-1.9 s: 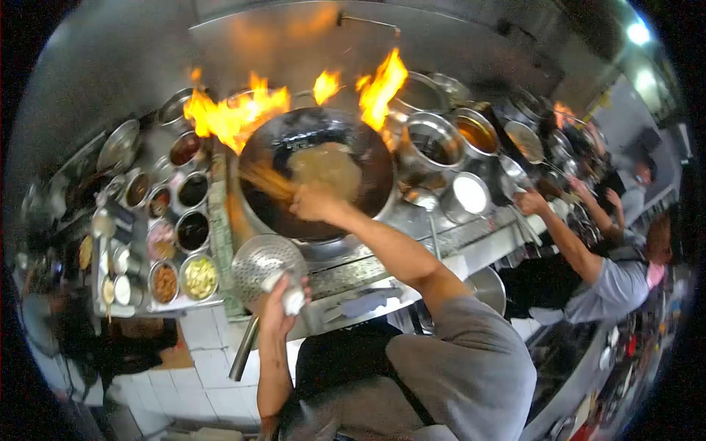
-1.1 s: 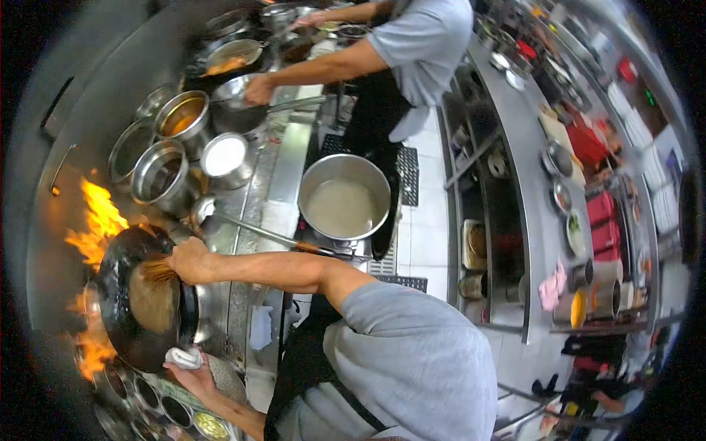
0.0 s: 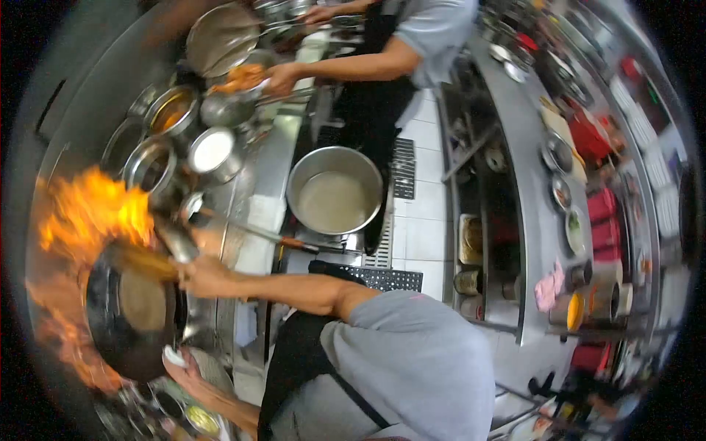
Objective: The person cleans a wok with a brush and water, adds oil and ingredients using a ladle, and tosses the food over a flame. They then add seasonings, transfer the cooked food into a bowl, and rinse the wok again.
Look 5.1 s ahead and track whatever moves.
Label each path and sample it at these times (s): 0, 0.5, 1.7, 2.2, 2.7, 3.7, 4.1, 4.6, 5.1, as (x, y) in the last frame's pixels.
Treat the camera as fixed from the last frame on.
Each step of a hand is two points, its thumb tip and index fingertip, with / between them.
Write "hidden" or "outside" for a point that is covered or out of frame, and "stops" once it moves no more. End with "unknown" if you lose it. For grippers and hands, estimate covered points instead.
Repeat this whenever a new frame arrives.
black wok: (135, 311) (136, 314) (148, 317) (150, 317) (148, 297) (140, 288) stops
bamboo wok brush: (152, 265) (148, 231) (147, 251) (185, 236) (58, 261) (128, 266) (110, 246) (108, 241) (117, 232)
white cloth pot holder: (174, 356) (172, 368) (160, 358) (165, 363) (171, 357) (169, 333) (168, 335) (165, 339) (163, 346)
left hand: (164, 351)/(170, 351) (171, 356)/(171, 355) (168, 352)/(154, 364) (174, 357)/(173, 355) (169, 338)/(170, 335) (167, 322)/(169, 322) (164, 325)/(167, 325) stops
right hand: (185, 286)/(175, 265) (170, 252)/(164, 218) (155, 264)/(150, 245) (216, 254)/(214, 229) (77, 291)/(62, 258) (139, 269)/(136, 258) (129, 248)/(121, 238) (125, 242)/(118, 226) (133, 238)/(130, 228)

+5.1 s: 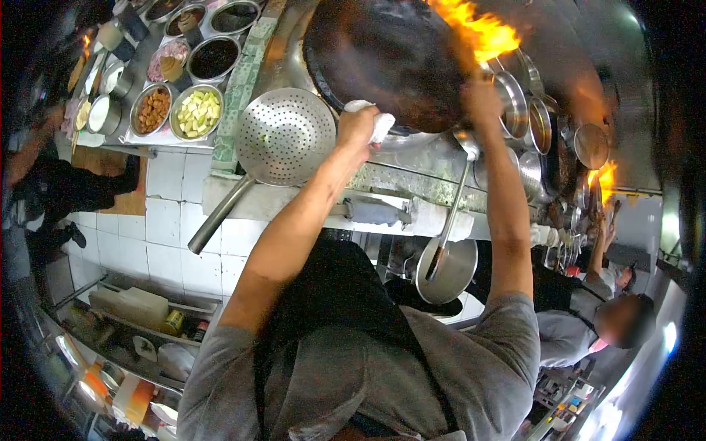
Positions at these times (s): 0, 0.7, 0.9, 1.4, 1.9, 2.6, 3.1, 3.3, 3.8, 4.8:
black wok: (388, 63) (390, 62) (383, 59) (392, 59) (386, 63) (391, 59) (389, 56) (389, 56) (401, 53) (398, 51)
bamboo wok brush: (472, 64) (378, 66) (461, 37) (490, 86) (450, 177) (446, 188) stops
white cloth pot holder: (372, 119) (372, 119) (370, 120) (372, 121) (366, 122) (375, 130) (306, 196) (305, 204) (314, 215) (314, 215)
left hand: (378, 107)/(382, 110) (378, 109)/(382, 113) (379, 108)/(384, 114) (380, 111)/(383, 115) (364, 103)/(370, 108) (373, 108)/(377, 124) (310, 209)/(298, 181) (310, 205)/(297, 183) (413, 132)/(405, 118) (416, 115)/(397, 96)
right hand: (466, 87)/(474, 84) (409, 94)/(408, 79) (448, 62)/(465, 58) (487, 120)/(501, 106) (444, 207)/(452, 202) (390, 212)/(384, 214) (381, 207)/(376, 209) (381, 206)/(376, 210) (352, 223)/(350, 226) (319, 331)/(320, 329)

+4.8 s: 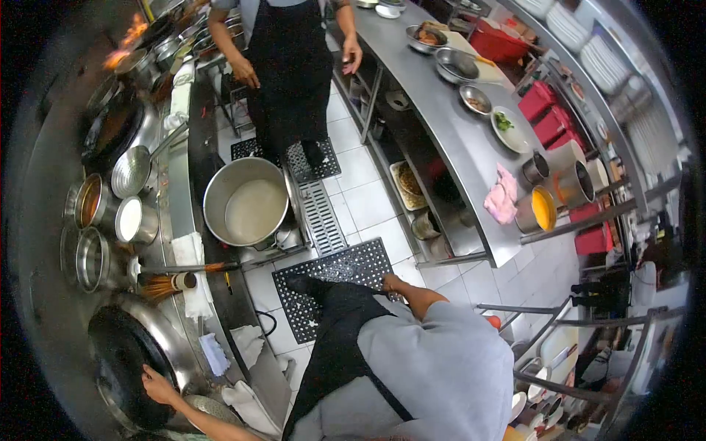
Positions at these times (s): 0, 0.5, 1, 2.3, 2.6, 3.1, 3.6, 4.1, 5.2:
long-handled steel ladle: (179, 269) (179, 269) hidden (165, 264) (121, 253) (99, 214) (85, 229) (125, 348) (103, 365)
small steel bowl: (475, 99) (475, 99) (472, 102) (198, 421) (197, 422) (202, 429) outside outside (141, 424)
left hand: (143, 366)/(145, 373) (142, 378)/(140, 390) (228, 323)/(223, 323) (228, 431)/(229, 427) (227, 438)/(229, 437) outside outside outside (156, 426)/(156, 420)
right hand: (380, 286)/(379, 282) (432, 178)/(430, 182) (463, 119)/(466, 114) (202, 261)/(186, 253) (153, 264)/(149, 258) (110, 219)/(113, 218) (100, 227)/(102, 229) (146, 341)/(143, 341) (124, 355)/(126, 354)

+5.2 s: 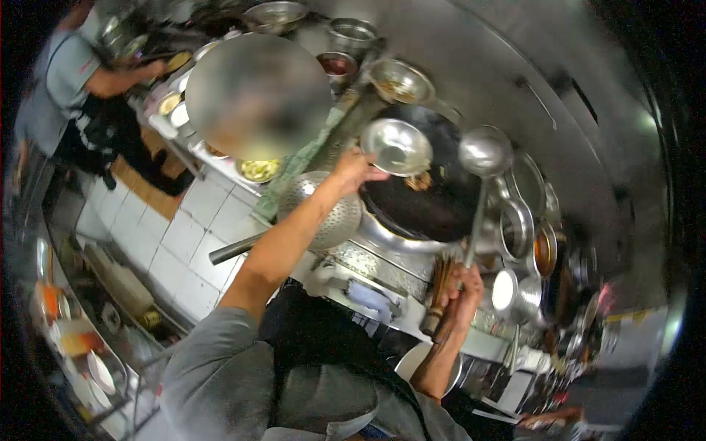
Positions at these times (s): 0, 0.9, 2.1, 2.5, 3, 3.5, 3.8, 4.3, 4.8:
long-handled steel ladle: (479, 215) (294, 90) (441, 221) (442, 232) (444, 234) stops
small steel bowl: (396, 148) (216, 194) (416, 155) (442, 146) (478, 228) (435, 440) outside outside outside
left hand: (374, 153)/(376, 154) (211, 223)/(212, 228) (394, 142)/(390, 143) (404, 138)/(411, 125) (429, 209)/(428, 208) (454, 431)/(446, 429) unknown
right hand: (464, 268)/(460, 262) (290, 99)/(293, 103) (447, 268)/(456, 246) (441, 293)/(454, 271) (449, 273)/(457, 267) outside outside outside (455, 349)/(462, 345)

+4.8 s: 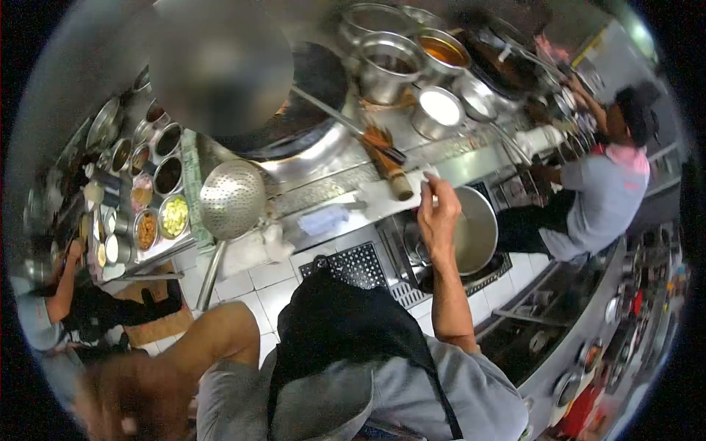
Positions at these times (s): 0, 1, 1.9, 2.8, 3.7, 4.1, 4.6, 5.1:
black wok: (292, 101) (292, 101) (278, 96) (274, 98) (268, 101) stops
long-handled steel ladle: (331, 112) (341, 135) (451, 249) (491, 270) (318, 98) (323, 81) (336, 94) (346, 93)
left hand: outside (296, 139)/(287, 142) (292, 131)/(279, 137) (292, 136)/(284, 142) (284, 141)/(280, 144) (383, 262)/(383, 262) (395, 216)/(393, 216) (395, 214)/(393, 214)
right hand: (423, 186)/(424, 176) (363, 198)/(368, 177) (444, 264)/(443, 269) (498, 304)/(490, 308) (338, 120)/(328, 130) (341, 107)/(332, 112) (371, 122)/(358, 122) (384, 120)/(370, 120)

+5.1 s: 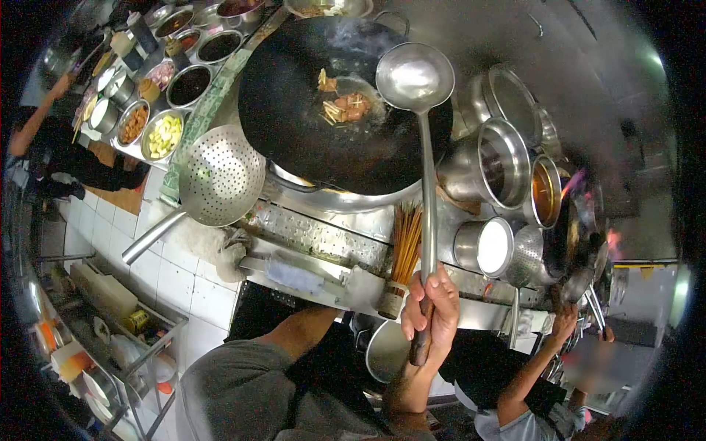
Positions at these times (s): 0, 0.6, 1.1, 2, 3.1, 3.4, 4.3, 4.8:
black wok: (344, 105) (344, 105) (344, 105) (344, 105) (343, 97) (325, 109) (328, 100) (270, 93)
long-handled steel ladle: (428, 182) (418, 173) (405, 161) (373, 163) (344, 189) (373, 182) (372, 211) (302, 161)
left hand: (368, 296)/(366, 293) (365, 294)/(364, 292) (353, 289)/(352, 286) (260, 260)/(261, 257) (330, 186)/(317, 182) (300, 228)/(287, 227) (321, 186)/(309, 189) (216, 210)/(222, 190)
right hand: (437, 277)/(424, 252) (429, 269)/(416, 246) (413, 257)/(405, 236) (386, 267)/(397, 236) (371, 292)/(385, 257) (385, 293)/(401, 265) (338, 287)/(354, 272) (279, 260)/(284, 247)

